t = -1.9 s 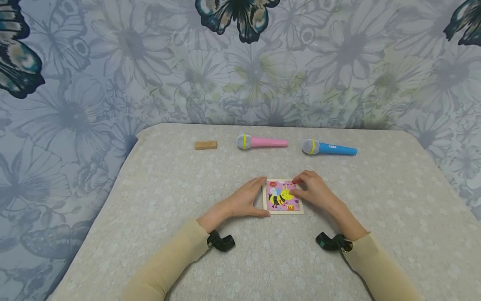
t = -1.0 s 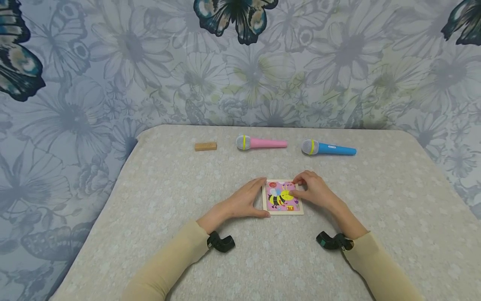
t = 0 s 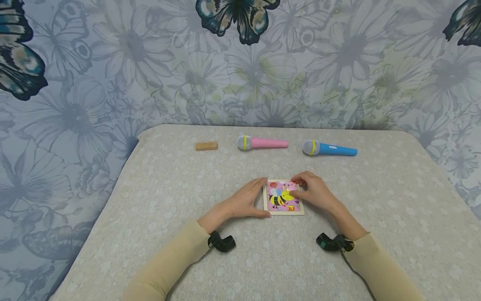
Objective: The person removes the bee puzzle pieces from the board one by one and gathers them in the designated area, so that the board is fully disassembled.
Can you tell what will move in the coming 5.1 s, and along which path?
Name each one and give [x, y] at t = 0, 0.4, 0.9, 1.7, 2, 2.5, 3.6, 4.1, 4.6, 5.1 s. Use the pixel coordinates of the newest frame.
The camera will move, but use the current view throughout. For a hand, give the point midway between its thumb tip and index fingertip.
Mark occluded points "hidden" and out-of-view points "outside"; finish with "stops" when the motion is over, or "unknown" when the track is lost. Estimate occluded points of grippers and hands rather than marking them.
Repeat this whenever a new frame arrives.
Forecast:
pink corner puzzle piece with bee antennae: [292, 186] [292, 187] [292, 187] [292, 187] [292, 186] [322, 174] [362, 184] stops
left hand: [263, 196] [263, 196] [264, 195] [276, 193] stops
right hand: [285, 187] [284, 188] [284, 188] [285, 188] [285, 187] [315, 174] [356, 184] [321, 176] [286, 197] [286, 196]

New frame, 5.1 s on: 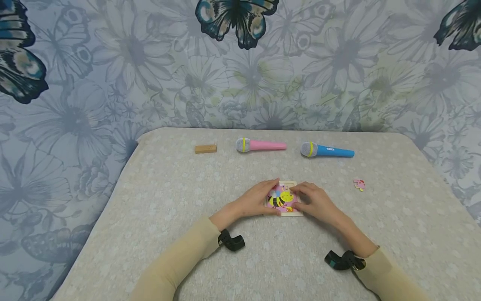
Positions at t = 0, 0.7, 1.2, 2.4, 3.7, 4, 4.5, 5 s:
puzzle piece with yellow bee face: [290, 198] [290, 198] [290, 193] [363, 199] stops
right hand: [285, 197] [284, 197] [286, 193] [360, 196] [288, 194] [285, 201] stops

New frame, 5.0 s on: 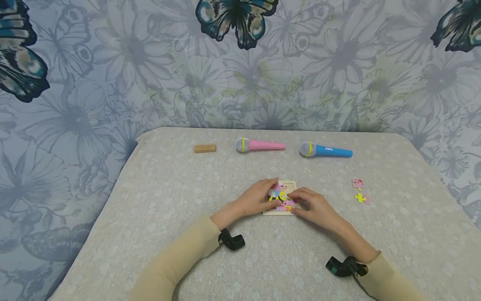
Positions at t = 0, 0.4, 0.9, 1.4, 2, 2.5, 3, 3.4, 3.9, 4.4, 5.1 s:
pink corner puzzle piece with orange label: [291, 207] [291, 206] [337, 198] [368, 212] stops
pink edge puzzle piece with wing tip: [281, 188] [281, 188] [281, 188] [281, 188] [281, 188] [281, 188] [281, 188] [279, 188] [280, 186] [279, 186] [298, 171]
right hand: [283, 204] [284, 203] [328, 196] [361, 211] [358, 205] [300, 177] [276, 188] [275, 188] [275, 187] [275, 187] [295, 172]

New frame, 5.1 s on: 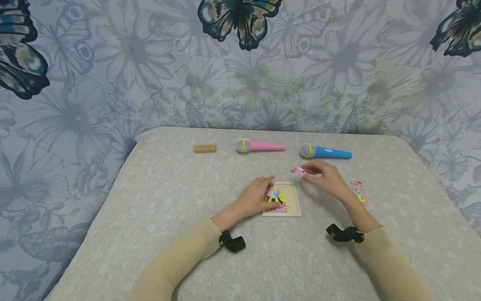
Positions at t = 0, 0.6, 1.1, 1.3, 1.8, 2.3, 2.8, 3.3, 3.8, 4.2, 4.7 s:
pink edge puzzle piece with wing tip: [298, 172] [342, 177] [339, 181] stops
puzzle piece with striped bee body: [280, 198] [280, 198] [280, 198] [280, 198] [280, 198] [279, 199] [280, 199] [280, 197] [300, 184] [337, 184] [343, 196]
right hand: [295, 173] [338, 177] [335, 179] [329, 173] [278, 190] [274, 195] [275, 194] [274, 195] [295, 182] [333, 184] [340, 194]

